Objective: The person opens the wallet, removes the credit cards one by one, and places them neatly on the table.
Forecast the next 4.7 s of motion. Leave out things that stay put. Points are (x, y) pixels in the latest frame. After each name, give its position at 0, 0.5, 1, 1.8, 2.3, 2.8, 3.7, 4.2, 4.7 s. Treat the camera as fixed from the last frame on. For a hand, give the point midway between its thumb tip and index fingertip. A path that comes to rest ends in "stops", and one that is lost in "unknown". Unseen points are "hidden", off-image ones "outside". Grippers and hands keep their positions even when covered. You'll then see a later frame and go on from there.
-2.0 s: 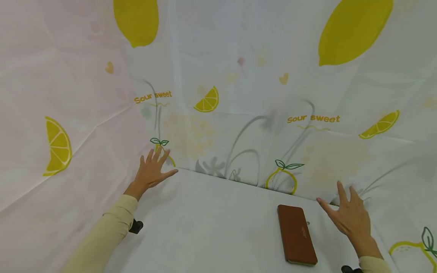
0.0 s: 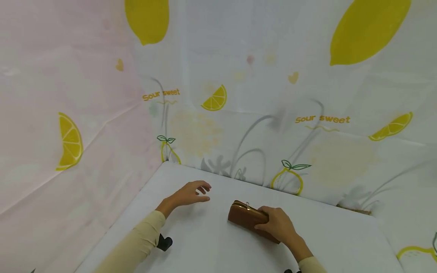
left hand: (206, 195) (234, 211) (233, 212) (234, 211) (234, 211) (234, 210) (233, 211) (236, 212) (235, 218)
right hand: (251, 222) (245, 218) (237, 206) (252, 204) (269, 211) (283, 218) (281, 240) (277, 219) (273, 214)

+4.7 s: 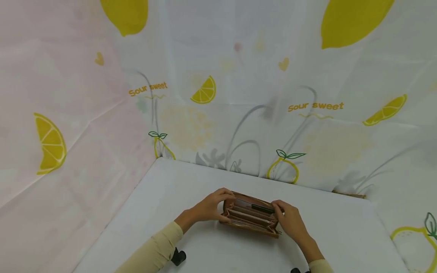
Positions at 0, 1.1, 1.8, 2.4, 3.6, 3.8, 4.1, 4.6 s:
right hand: (268, 205) (244, 203) (237, 200) (234, 200) (239, 202) (237, 201) (236, 201) (239, 198)

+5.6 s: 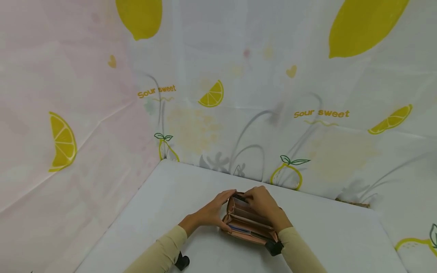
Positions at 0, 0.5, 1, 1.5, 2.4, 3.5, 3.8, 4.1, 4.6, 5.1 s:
plain black card: (244, 197) (248, 194) (266, 191) (291, 205) (303, 229) (306, 236) stops
right hand: (241, 198) (248, 191) (267, 188) (293, 204) (305, 228) (305, 233) (302, 229) (284, 210) (267, 210) (266, 210)

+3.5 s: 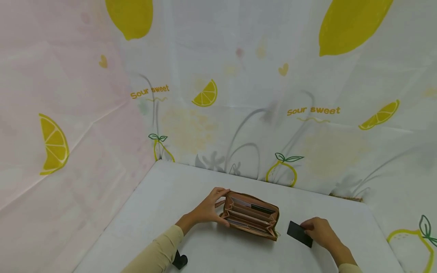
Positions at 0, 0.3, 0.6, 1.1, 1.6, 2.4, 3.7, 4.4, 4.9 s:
black VIP card: (262, 208) (262, 208) (262, 208) (262, 208) (261, 207) (260, 207) (262, 207) (271, 200) (297, 210)
right hand: (300, 231) (297, 226) (279, 209) (262, 209) (261, 209) (261, 208) (261, 206) (271, 198) (297, 210)

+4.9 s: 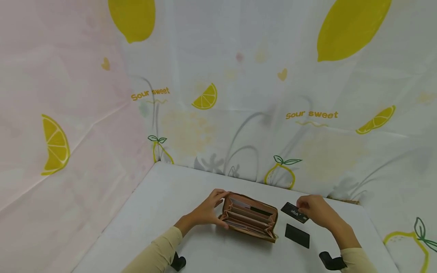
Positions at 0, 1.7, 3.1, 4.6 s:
black VIP card: (295, 212) (322, 247) (322, 247) (316, 240)
right hand: (295, 212) (313, 239) (310, 248) (309, 248)

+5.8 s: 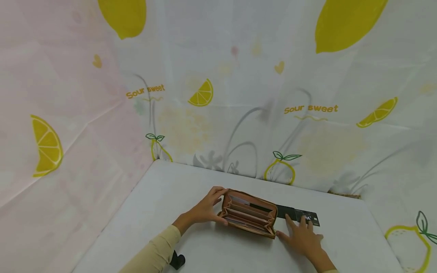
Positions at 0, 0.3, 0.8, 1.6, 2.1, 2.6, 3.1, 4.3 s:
silver-grey card: (240, 200) (240, 200) (240, 200) (238, 201) (238, 201) (239, 199) (241, 193) (288, 209)
right hand: (277, 225) (279, 221) (256, 209) (236, 202) (236, 202) (235, 200) (242, 192) (289, 207)

